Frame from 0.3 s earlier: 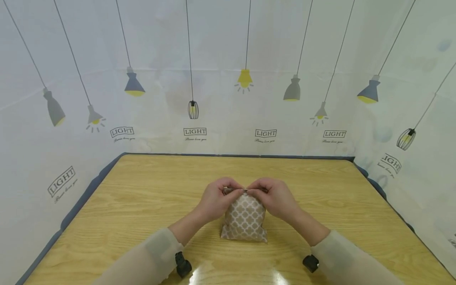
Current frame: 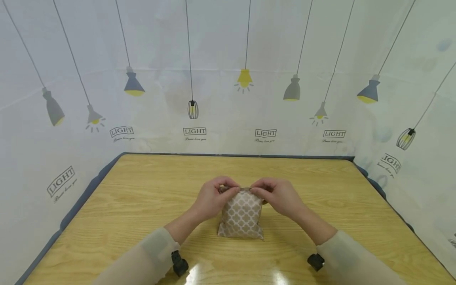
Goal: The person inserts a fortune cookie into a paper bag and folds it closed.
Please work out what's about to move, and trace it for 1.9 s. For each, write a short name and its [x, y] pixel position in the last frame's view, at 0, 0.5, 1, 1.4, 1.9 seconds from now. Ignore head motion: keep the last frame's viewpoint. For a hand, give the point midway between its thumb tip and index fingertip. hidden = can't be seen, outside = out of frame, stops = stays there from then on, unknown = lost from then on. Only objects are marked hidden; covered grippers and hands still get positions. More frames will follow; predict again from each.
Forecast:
left hand: [240, 187] [234, 186] [234, 187] [230, 185] [230, 181]
right hand: [250, 189] [254, 189] [260, 190] [260, 187] [261, 183]

